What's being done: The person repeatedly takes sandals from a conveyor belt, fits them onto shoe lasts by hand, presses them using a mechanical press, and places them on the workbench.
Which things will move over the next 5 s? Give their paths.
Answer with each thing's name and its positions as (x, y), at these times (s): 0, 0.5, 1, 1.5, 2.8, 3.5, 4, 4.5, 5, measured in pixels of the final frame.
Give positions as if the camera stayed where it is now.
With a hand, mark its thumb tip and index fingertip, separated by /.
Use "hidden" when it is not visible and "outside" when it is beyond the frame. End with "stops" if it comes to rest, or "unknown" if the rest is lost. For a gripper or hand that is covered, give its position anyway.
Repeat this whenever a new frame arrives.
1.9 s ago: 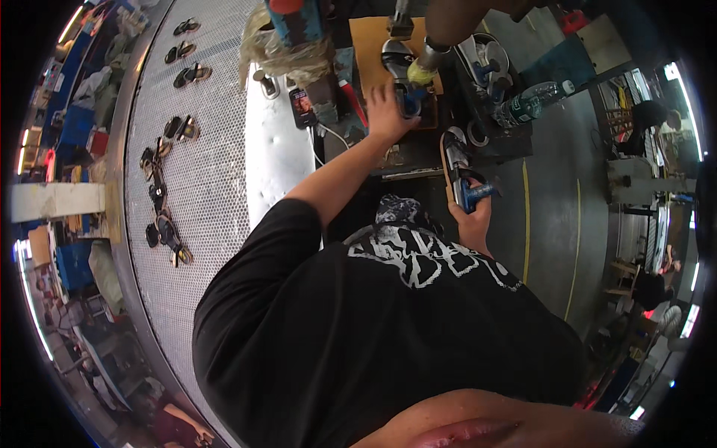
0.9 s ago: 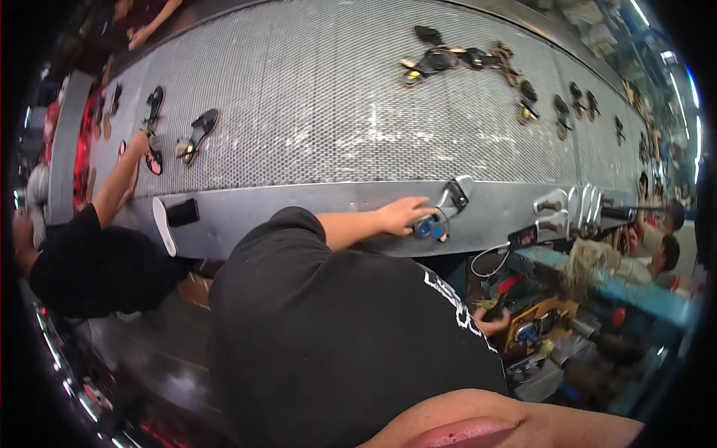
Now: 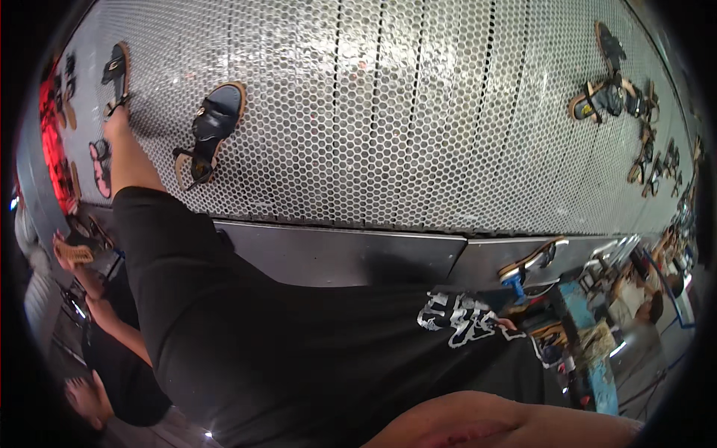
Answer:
metal shoe last with blue heel post: (540, 358) (540, 358) (540, 358) (540, 358) (540, 358) (530, 280) (547, 336) (517, 366) (495, 394)
metal shoe last with blue heel post: (531, 265) (527, 265) (558, 289) (518, 352) (543, 351) stops
black strappy sandal: (544, 353) (544, 353) (544, 353) (544, 353) (544, 353) (536, 274) (594, 213) stops
black strappy sandal: (538, 258) (540, 257) (577, 238) (652, 135) (652, 135) (652, 135) (652, 135) (652, 135) hidden
black strappy sandal: (117, 78) (151, 67) (538, 291) (533, 353) (551, 349) stops
black strappy sandal: (211, 132) (211, 132) (211, 132) (211, 132) (211, 132) (324, 81) (570, 229) (531, 361) (507, 385)
left hand: (118, 106)/(108, 123) (175, 79)/(161, 87) (520, 289)/(523, 286) (508, 346)/(513, 337) (447, 225)/(473, 210) (313, 104)/(314, 98) (543, 245)/(548, 239) (514, 348)/(510, 341) (502, 374)/(495, 367)
right hand: (489, 332)/(495, 320) (484, 270)/(512, 273) (527, 303)/(552, 297) (494, 357)/(509, 358) (507, 325)/(521, 335) (496, 274)/(523, 278) (512, 332)/(541, 320) (492, 365)/(504, 366) (470, 389)/(476, 387)

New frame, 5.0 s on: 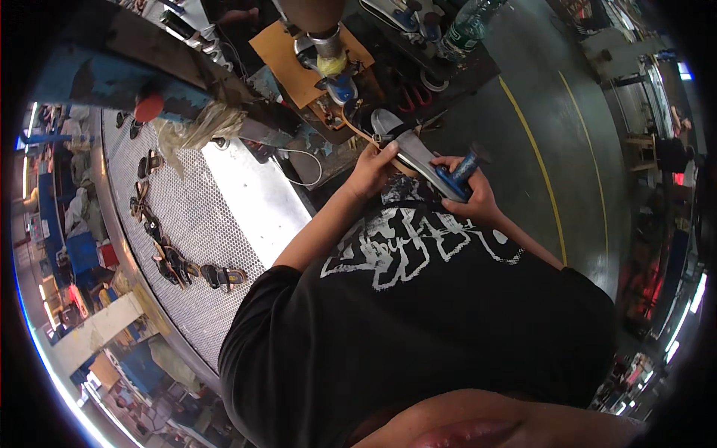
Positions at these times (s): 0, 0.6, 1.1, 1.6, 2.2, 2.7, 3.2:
metal shoe last with blue heel post: (420, 157) (422, 118) (333, 69) (322, 86) stops
metal shoe last with blue heel post: (325, 69) (326, 67) (285, 235) (279, 231) stops
black strappy sandal: (222, 276) (222, 276) (222, 276) (222, 276) (197, 281) (151, 264) (132, 152)
black strappy sandal: (314, 58) (313, 56) (277, 229) (271, 231) stops
black strappy sandal: (392, 140) (411, 105) (324, 57) (300, 82) stops
left hand: (395, 144)/(407, 140) (360, 94)/(330, 76) (316, 252)/(297, 244) (246, 247)/(231, 271) (223, 275)/(216, 278) (163, 261)/(159, 267) (162, 146)/(159, 143)
right hand: (445, 200)/(450, 168) (428, 152)/(438, 128) (343, 103)/(359, 86) (272, 188)/(262, 186) (85, 50)/(75, 61) unknown

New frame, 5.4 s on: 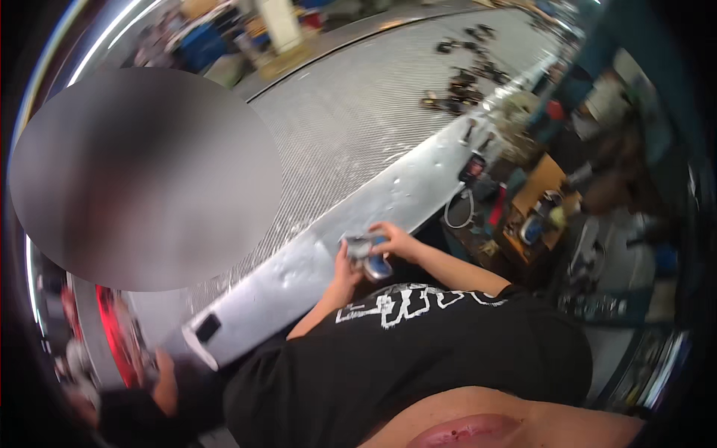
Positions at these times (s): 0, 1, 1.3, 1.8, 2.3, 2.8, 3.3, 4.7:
metal shoe last with blue heel post: (539, 218) (539, 218) (539, 218) (539, 218) (539, 218) (548, 223) (481, 214) (449, 192)
metal shoe last with blue heel post: (367, 256) (403, 210) (404, 214) (412, 222) (391, 207) (421, 186) stops
black strappy sandal: (358, 249) (440, 60) stops
black strappy sandal: (546, 208) (546, 208) (546, 208) (546, 208) (546, 208) (554, 213) (481, 203) (424, 82)
black strappy sandal: hidden hidden (156, 254) (160, 256) (249, 168) (315, 148) (402, 201) (443, 181)
black strappy sandal: hidden (181, 217) (181, 217) (181, 217) (260, 184) (350, 159) stops
left hand: (344, 242)/(361, 240) (296, 238)/(299, 235) (183, 257)/(174, 263) (172, 256)/(172, 265) (245, 206)/(243, 203) (323, 164)/(306, 161) (401, 217)/(410, 213) (441, 197)/(447, 191)
right hand: (378, 249)/(374, 227) (414, 227)/(415, 221) (419, 230)/(418, 225) (421, 232)/(425, 229) (404, 231)/(415, 226) (529, 244)/(550, 249) (457, 243)/(481, 230) (462, 206)/(466, 204)

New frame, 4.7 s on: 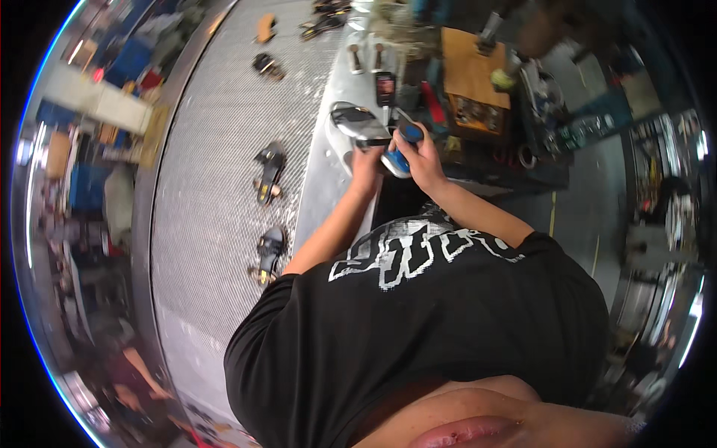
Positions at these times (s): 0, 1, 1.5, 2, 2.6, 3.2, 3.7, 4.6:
metal shoe last with blue heel post: (379, 143) (482, 86) (486, 83) (461, 126) (387, 156) (475, 85) (481, 89) (481, 89)
metal shoe last with blue heel post: (345, 148) (345, 148) (345, 148) (345, 148) (345, 148) (345, 148) (345, 148) (300, 208)
black strappy sandal: (358, 124) (478, 74) (486, 73) (462, 116) (286, 32) stops
black strappy sandal: (269, 171) (269, 171) (274, 157) (278, 188) (331, 114) (476, 72) stops
black strappy sandal: (268, 255) (268, 255) (268, 255) (268, 255) (268, 255) (268, 255) (274, 215) (248, 198)
left hand: (371, 144)/(371, 134) (400, 187)/(400, 173) (281, 180)/(262, 179) (301, 193)/(303, 186) (351, 122)/(365, 120) (419, 179)/(422, 161) (280, 240)/(265, 236) (280, 193)/(285, 186)
right hand: (398, 142)/(400, 135) (468, 113)/(490, 101) (476, 103)/(496, 102) (449, 150)/(469, 139) (410, 193)/(417, 164) (465, 114)/(484, 105) (428, 175)/(425, 151) (331, 190)/(334, 187)

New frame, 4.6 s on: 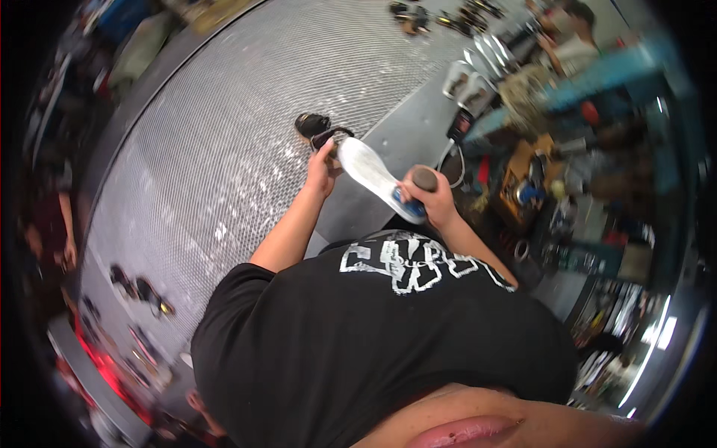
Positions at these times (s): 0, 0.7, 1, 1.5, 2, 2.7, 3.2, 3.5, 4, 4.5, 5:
metal shoe last with blue heel post: (531, 185) (531, 185) (536, 176) (363, 189) (374, 171) (361, 174) (368, 166) (359, 162) stops
metal shoe last with blue heel post: (381, 181) (519, 274) (536, 250) (532, 187) (538, 182) (538, 182) (538, 182) (538, 182) (527, 180) (415, 218) (440, 208)
black strappy sandal: (536, 172) (536, 172) (534, 166) (354, 174) (363, 160) (301, 148) outside (438, 30) stops
black strappy sandal: (320, 133) (524, 265) (541, 241) (535, 179) (540, 173) (540, 173) (540, 173) (540, 173) (528, 171) (210, 152) (368, 13)
left hand: (334, 147)/(339, 144) (502, 218)/(515, 192) (515, 201)/(528, 180) (359, 217)/(357, 194) (374, 212)/(372, 183) (315, 148)/(322, 151) (387, 44)/(350, 24) (415, 228)/(424, 216) (430, 215)/(437, 203) (228, 151)/(221, 152) (281, 48)/(270, 42)
right hand: (407, 184)/(410, 182) (489, 284)/(505, 280) (503, 263)/(519, 263) (501, 200)/(519, 201) (470, 203)/(489, 195) (379, 213)/(379, 179) (372, 208)/(371, 179) (448, 197)/(465, 181) (506, 187)/(524, 189) (424, 243)/(418, 216) (436, 229)/(438, 205)

